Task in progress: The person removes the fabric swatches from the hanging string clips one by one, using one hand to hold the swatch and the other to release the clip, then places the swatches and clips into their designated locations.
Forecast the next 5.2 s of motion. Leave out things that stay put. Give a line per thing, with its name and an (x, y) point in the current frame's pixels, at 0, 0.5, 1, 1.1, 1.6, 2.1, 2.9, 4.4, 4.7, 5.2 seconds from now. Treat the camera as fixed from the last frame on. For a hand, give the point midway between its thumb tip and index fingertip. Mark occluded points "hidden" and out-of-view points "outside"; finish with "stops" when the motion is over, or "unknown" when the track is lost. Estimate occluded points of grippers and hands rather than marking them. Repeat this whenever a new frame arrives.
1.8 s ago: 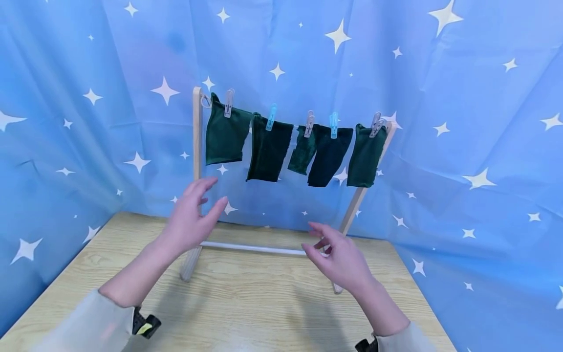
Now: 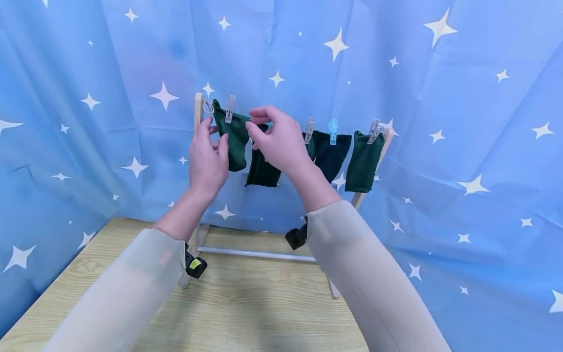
dark green fabric swatch: (233, 138) (232, 144) (230, 147) (229, 146) (226, 147) (225, 145) (223, 142) (221, 181) (219, 194) (212, 208)
clear pinkish clothespin: (230, 110) (230, 110) (228, 115) (227, 114) (227, 112) (228, 112) (237, 109) (311, 167) (326, 185) (343, 206)
left hand: (227, 125) (226, 126) (223, 132) (223, 132) (224, 129) (223, 122) (218, 123) (224, 154) (223, 168) (215, 182)
right hand: (254, 119) (242, 105) (231, 100) (232, 100) (231, 101) (234, 104) (248, 104) (326, 166) (341, 184) (358, 204)

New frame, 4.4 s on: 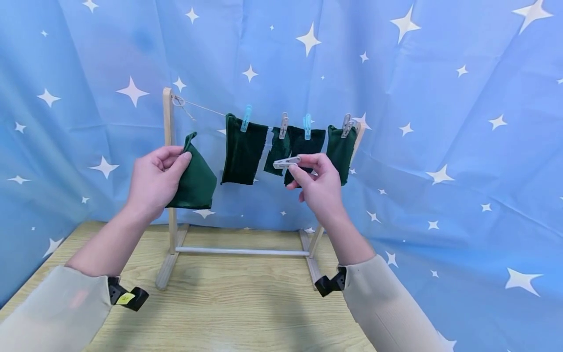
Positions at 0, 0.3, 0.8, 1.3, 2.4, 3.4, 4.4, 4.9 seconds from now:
dark green fabric swatch: (194, 179) (191, 193) (184, 207) (165, 222) (137, 239) (132, 244) (130, 255) (117, 260)
clear pinkish clothespin: (287, 162) (302, 180) (320, 200) (332, 222) (347, 250) (338, 258) stops
left hand: (197, 151) (196, 166) (189, 181) (171, 196) (144, 213) (138, 221) (134, 231) unknown
right hand: (301, 161) (317, 178) (334, 197) (344, 222) (358, 251) (348, 260) stops

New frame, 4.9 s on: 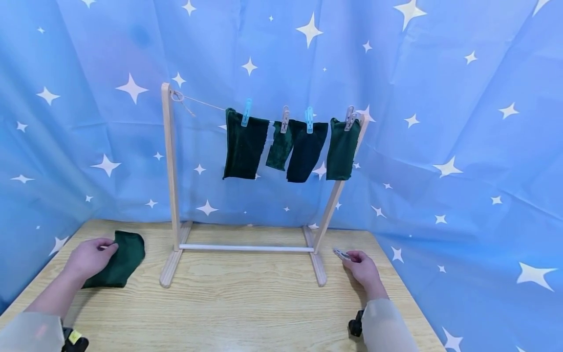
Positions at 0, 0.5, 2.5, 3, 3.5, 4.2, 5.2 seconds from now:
dark green fabric swatch: (122, 257) (106, 264) hidden hidden (73, 248) stops
right hand: (353, 258) (353, 258) (355, 257) (356, 256) (359, 253) (359, 243) (312, 193)

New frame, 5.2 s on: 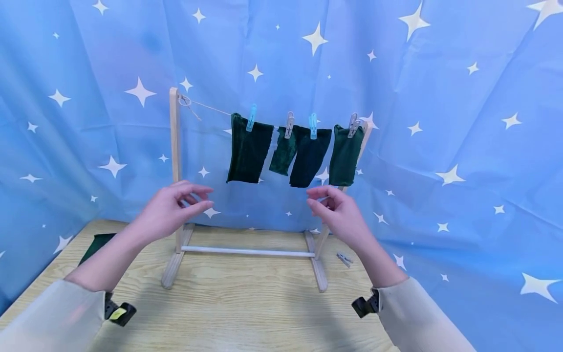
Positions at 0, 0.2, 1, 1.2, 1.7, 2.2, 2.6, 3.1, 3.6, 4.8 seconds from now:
dark green fabric swatch: (250, 150) (250, 150) (250, 150) (249, 151) (248, 154) (246, 155) (245, 156) (246, 156) (241, 169) (167, 223)
light blue clothespin: (252, 117) (252, 117) (252, 117) (252, 117) (250, 125) (250, 126) (251, 126) (259, 120) (275, 136) (347, 239)
left hand: (219, 200) (228, 182) (246, 135) (247, 134) (247, 140) (244, 139) (245, 136) (241, 136) (236, 144) (169, 194)
right hand: (314, 198) (304, 180) (264, 121) (261, 112) (255, 117) (256, 116) (261, 115) (270, 111) (286, 131) (360, 236)

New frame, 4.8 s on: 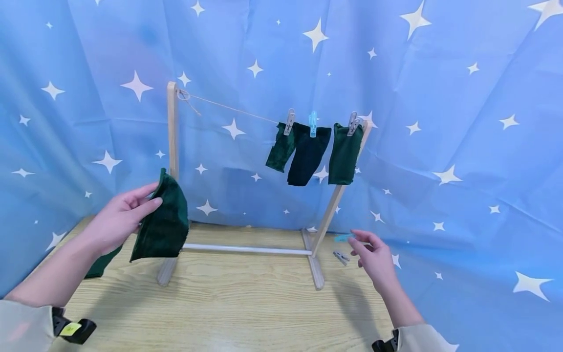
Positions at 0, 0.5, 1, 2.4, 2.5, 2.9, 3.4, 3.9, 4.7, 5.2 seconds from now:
dark green fabric swatch: (164, 220) (133, 240) (130, 250) (143, 259) (143, 259) (145, 260) (138, 266) stops
light blue clothespin: (344, 238) (350, 259) (346, 269) (339, 268) stops
left hand: (166, 190) (136, 209) (134, 221) (145, 236) (143, 238) (147, 255) (151, 251) (165, 241) stops
right hand: (357, 234) (363, 257) (359, 272) (351, 272) stops

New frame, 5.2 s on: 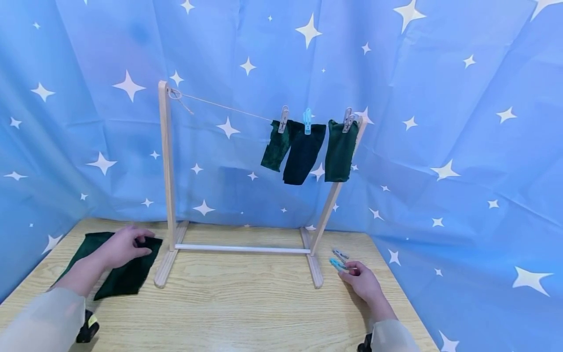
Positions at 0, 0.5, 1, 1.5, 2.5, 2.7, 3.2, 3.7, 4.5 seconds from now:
left hand: (159, 244) (157, 252) (146, 267) (149, 265) (148, 256) (152, 253) (182, 242) (238, 203) (276, 141)
right hand: (350, 271) (349, 270) (351, 270) (350, 270) (352, 268) (356, 267) (356, 246) (337, 195) (298, 108)

